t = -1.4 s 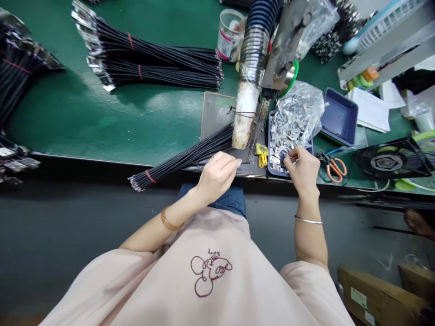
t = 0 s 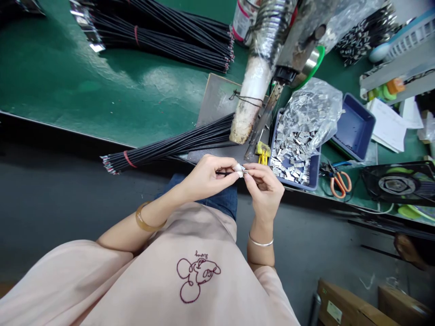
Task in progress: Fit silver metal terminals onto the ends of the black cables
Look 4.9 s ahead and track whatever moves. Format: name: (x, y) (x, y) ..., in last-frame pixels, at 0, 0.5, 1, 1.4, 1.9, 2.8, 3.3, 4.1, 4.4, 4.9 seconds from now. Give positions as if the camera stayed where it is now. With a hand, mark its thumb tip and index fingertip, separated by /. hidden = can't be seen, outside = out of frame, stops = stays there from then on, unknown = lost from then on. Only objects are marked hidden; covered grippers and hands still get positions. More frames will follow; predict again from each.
silver metal terminal: (245, 170) (245, 164) (248, 163) (248, 160) (247, 161) (247, 160) (246, 164) (246, 170) (247, 164) (246, 159)
left hand: (241, 174)/(239, 181) (239, 170)/(235, 177) (240, 165)/(237, 172) (240, 164)/(238, 171) (239, 164)/(238, 170) (240, 163)/(240, 170) (238, 166)/(239, 173) (241, 173)/(238, 178) (241, 168)/(237, 173) (243, 161)/(240, 165)
right hand: (246, 174)/(244, 173) (249, 172)/(246, 170) (252, 174)/(251, 174) (244, 175)/(244, 178) (247, 172)/(246, 171) (247, 167)/(246, 168) (249, 173)/(250, 173) (251, 172)/(250, 171) (262, 174)/(262, 169) (248, 167)/(246, 168)

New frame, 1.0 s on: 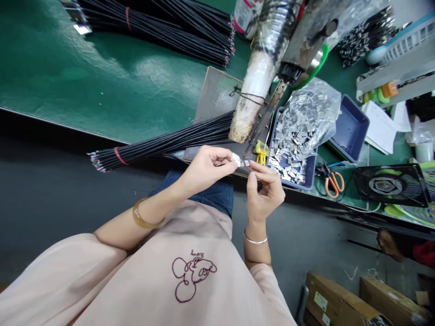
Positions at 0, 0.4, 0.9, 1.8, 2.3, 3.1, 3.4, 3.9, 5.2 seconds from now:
right hand: (250, 174)/(250, 174) (242, 175)/(242, 178) (245, 172)/(244, 171) (246, 167)/(245, 167) (247, 172)/(249, 173) (249, 172)/(248, 171) (261, 174)/(262, 169) (246, 167)/(245, 168) (289, 160)/(286, 163)

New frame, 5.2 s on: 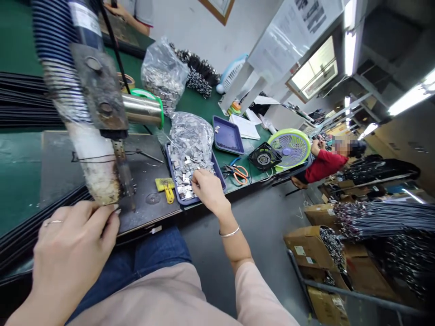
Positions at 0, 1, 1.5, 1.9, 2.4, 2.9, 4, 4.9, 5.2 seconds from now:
silver metal terminal: hidden hidden hidden (148, 214) (144, 221) (136, 219) (140, 211) (139, 215) (140, 216)
right hand: (196, 180)/(195, 184) (197, 186)/(197, 187) (197, 182)/(199, 185) (158, 216)/(157, 218) (149, 224)/(144, 225) (145, 225)/(138, 227) (147, 221)/(145, 222) (144, 224)/(145, 228) (148, 223)/(145, 224)

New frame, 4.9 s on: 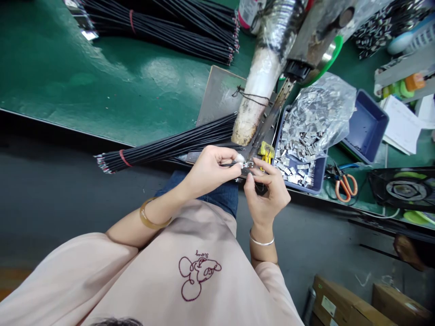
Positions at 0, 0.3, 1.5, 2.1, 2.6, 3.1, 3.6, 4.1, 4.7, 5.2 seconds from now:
silver metal terminal: (249, 165) (249, 166) (248, 173) (248, 163) (248, 164) (248, 194) hidden hidden hidden hidden
black cable: hidden hidden hidden hidden hidden hidden (173, 149) (174, 166) (173, 164) (172, 162)
left hand: (242, 168)/(241, 173) (242, 170)/(240, 177) (241, 177)/(239, 181) (242, 164)/(239, 170) (242, 165)/(238, 172) (238, 194)/(239, 200) (225, 139)/(225, 144) (242, 185)/(247, 186) (246, 177)/(244, 180) (244, 176)/(241, 182)
right hand: (248, 175)/(249, 178) (250, 175)/(251, 175) (273, 184)/(274, 181) (250, 171)/(250, 174) (248, 177)/(248, 182) (317, 183)/(324, 183) (288, 164)/(290, 167) (296, 165)/(297, 169) (251, 174)/(249, 174) (257, 178)/(253, 177)

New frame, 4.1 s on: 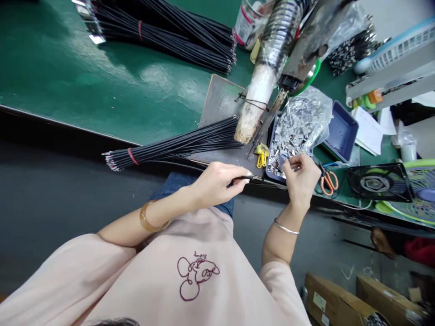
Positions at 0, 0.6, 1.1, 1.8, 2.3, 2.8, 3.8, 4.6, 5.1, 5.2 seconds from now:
left hand: (244, 179)/(248, 180) (248, 172)/(245, 175) (246, 171)/(242, 176) (245, 174)/(244, 179) (244, 167)/(238, 175) (242, 164)/(245, 168) (240, 165)/(242, 170) (243, 163)/(243, 171) (243, 164)/(245, 170) (242, 166)/(245, 172)
right hand: (288, 163)/(288, 166) (251, 169)/(250, 169) (257, 173)/(254, 171) (263, 172)/(258, 174) (253, 174)/(254, 174) (250, 171)/(250, 171) (251, 169)/(251, 169) (249, 167)/(250, 167) (249, 170)/(249, 170) (252, 170)/(254, 170)

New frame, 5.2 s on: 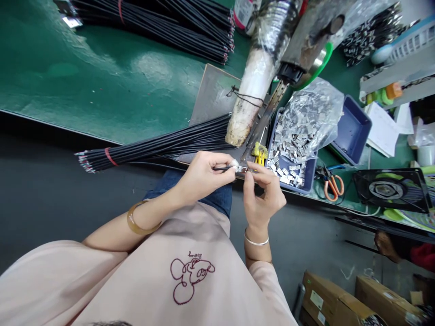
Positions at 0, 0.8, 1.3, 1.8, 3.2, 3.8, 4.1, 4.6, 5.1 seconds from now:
black cable: (162, 162) (156, 164) (155, 169) (156, 170) (164, 163) (164, 162) (164, 163) hidden hidden
silver metal terminal: (243, 168) (243, 179) (244, 176) (243, 172) (240, 163) (241, 165) (244, 173) hidden hidden
left hand: (234, 171)/(237, 177) (230, 178)/(234, 181) (228, 185)/(228, 188) (230, 183)/(227, 183) (236, 164)/(233, 172) (237, 166)/(235, 173) (236, 176)/(235, 183) (223, 160)/(227, 162) (229, 167)/(232, 169)
right hand: (245, 175)/(247, 176) (248, 175)/(250, 179) (247, 180)/(244, 184) (241, 179)/(240, 181) (241, 176)/(241, 180) (241, 177)/(241, 181) (263, 181)/(264, 179) (282, 167)/(284, 171) (296, 169)/(300, 177)

